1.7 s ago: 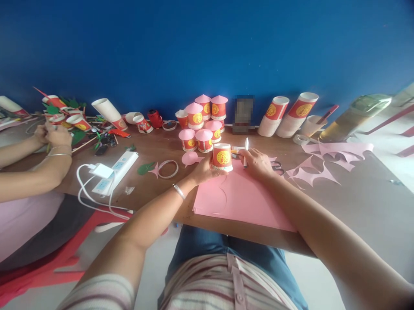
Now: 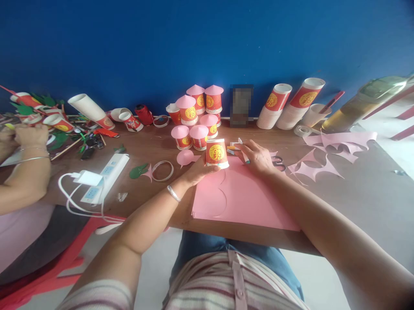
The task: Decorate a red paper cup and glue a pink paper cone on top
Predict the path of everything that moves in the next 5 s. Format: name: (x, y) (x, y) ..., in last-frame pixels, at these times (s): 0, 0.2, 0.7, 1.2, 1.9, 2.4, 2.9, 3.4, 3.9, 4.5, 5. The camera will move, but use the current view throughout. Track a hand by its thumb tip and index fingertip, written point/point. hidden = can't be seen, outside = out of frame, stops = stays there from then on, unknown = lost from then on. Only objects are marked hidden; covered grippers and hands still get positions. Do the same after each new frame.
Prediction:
red paper cup with gold emblems: (216, 153) (217, 152) (219, 151) (232, 149) stops
white marker with teal end: (244, 152) (245, 153) (274, 142) (259, 165) (257, 165) (254, 165) (253, 166) (253, 165) (254, 164) (253, 168) (253, 168)
left hand: (220, 167)/(224, 149) (217, 161)/(224, 150) (225, 158)/(226, 148) (243, 158)/(240, 150) (242, 157)/(238, 151) stops
right hand: (237, 151)/(234, 146) (237, 151)/(235, 148) (259, 139)/(257, 140) (248, 158)/(246, 158) (247, 158)/(244, 157) (247, 159)/(241, 157) (246, 159)/(241, 160) (247, 159)/(239, 156) (249, 157)/(241, 155) (246, 161)/(241, 161) (247, 160)/(243, 162)

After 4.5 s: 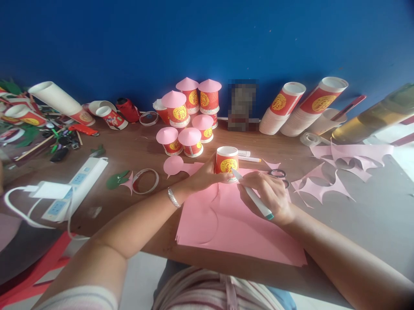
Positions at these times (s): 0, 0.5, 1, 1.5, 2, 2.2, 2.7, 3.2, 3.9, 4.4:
white marker with teal end: (253, 195) (252, 193) (251, 192) (248, 194) (249, 195) (249, 194) (253, 194) (251, 193) (254, 195) (258, 165)
left hand: (240, 177)/(233, 167) (240, 177)/(232, 165) (241, 177)/(234, 163) (241, 181)/(233, 168) (240, 176)/(233, 164) (240, 175)/(231, 165) (239, 175)/(232, 166) (240, 176)/(232, 165) (240, 177)/(232, 167) (229, 166)/(233, 152)
right hand: (243, 182)/(238, 184) (245, 181)/(240, 185) (245, 180)/(238, 182) (241, 182)/(234, 183) (242, 182)/(233, 182) (243, 182)/(235, 182) (245, 182)/(239, 185) (244, 182)/(238, 184) (244, 181)/(238, 183) (248, 170)/(242, 158)

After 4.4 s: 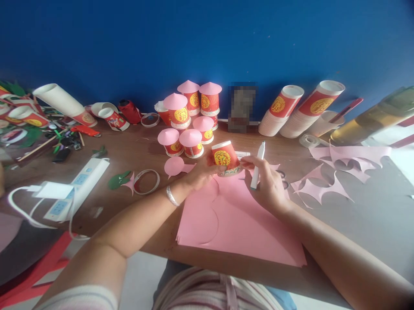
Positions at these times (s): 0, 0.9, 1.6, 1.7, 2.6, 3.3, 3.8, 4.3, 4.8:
white marker with teal end: (257, 166) (232, 186) (235, 181) (238, 180) (252, 192) (260, 195) (254, 195) (251, 195) (249, 196)
left hand: (229, 167)/(233, 153) (236, 173)/(236, 164) (237, 177)/(235, 167) (237, 175)/(234, 168) (237, 179)/(236, 170) (236, 178)/(236, 170) stops
right hand: (248, 171)/(242, 159) (232, 186)/(230, 189) (234, 182)/(233, 187) (235, 184)/(229, 186) (245, 185)/(236, 183) (247, 182)/(240, 185) (245, 184)/(235, 180) (244, 185)/(236, 186) (244, 187)/(235, 187)

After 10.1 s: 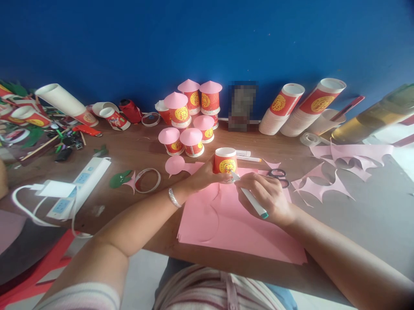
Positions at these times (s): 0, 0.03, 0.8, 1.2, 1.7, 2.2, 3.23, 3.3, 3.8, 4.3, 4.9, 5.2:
red paper cup with gold emblems: (225, 163) (225, 163) (225, 163) (225, 163) (224, 162) (227, 158) (226, 157) (227, 157) (230, 156) (233, 154) (236, 161) (237, 160)
white marker with teal end: (250, 196) (250, 196) (250, 196) (252, 197) (255, 171) (251, 174) (253, 172) (253, 172) (250, 176) (259, 170) (263, 168) (263, 166)
left hand: (238, 176)/(236, 167) (238, 176)/(235, 166) (237, 176)/(234, 168) (238, 177)/(235, 169) (235, 174)/(236, 165) (227, 166)/(234, 151) (226, 163)/(233, 150) (227, 163)/(233, 150) (225, 161)/(230, 158) (217, 148)/(220, 157) (228, 160)/(226, 171) (232, 165)/(229, 173)
right hand: (244, 187)/(233, 186) (245, 186)/(233, 186) (245, 186)/(232, 183) (246, 185)/(234, 185) (249, 171)/(241, 164) (243, 173)/(240, 170) (239, 175)/(239, 167) (240, 174)/(240, 167) (245, 174)/(236, 172) (251, 170)/(247, 168) (252, 169)/(252, 166) (254, 170)/(253, 165)

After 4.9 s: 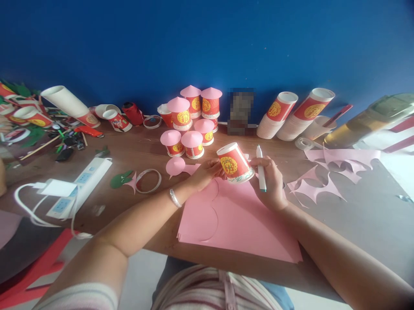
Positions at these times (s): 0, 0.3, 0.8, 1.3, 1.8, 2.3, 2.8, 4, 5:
red paper cup with gold emblems: (235, 163) (236, 162) (240, 160) (240, 159) (233, 161) (226, 161) (225, 162) (224, 163) (224, 168)
white marker with teal end: (261, 169) (261, 168) (262, 166) (262, 166) (258, 169) (253, 174) (247, 181) (247, 182) (258, 167)
left hand: (228, 162)/(225, 172) (231, 166)/(228, 174) (231, 166)/(221, 179) (227, 162)/(220, 171) (226, 161)/(231, 162) (224, 164)/(229, 153) (225, 161)/(233, 156) (225, 162)/(235, 164) (224, 172)/(231, 162)
right hand: (250, 171)/(250, 167) (252, 171)/(251, 166) (249, 170)/(252, 163) (250, 169)/(253, 162) (251, 170)/(247, 166) (246, 171)/(241, 171) (240, 178)/(232, 177) (237, 178)/(233, 180) (249, 170)/(245, 155)

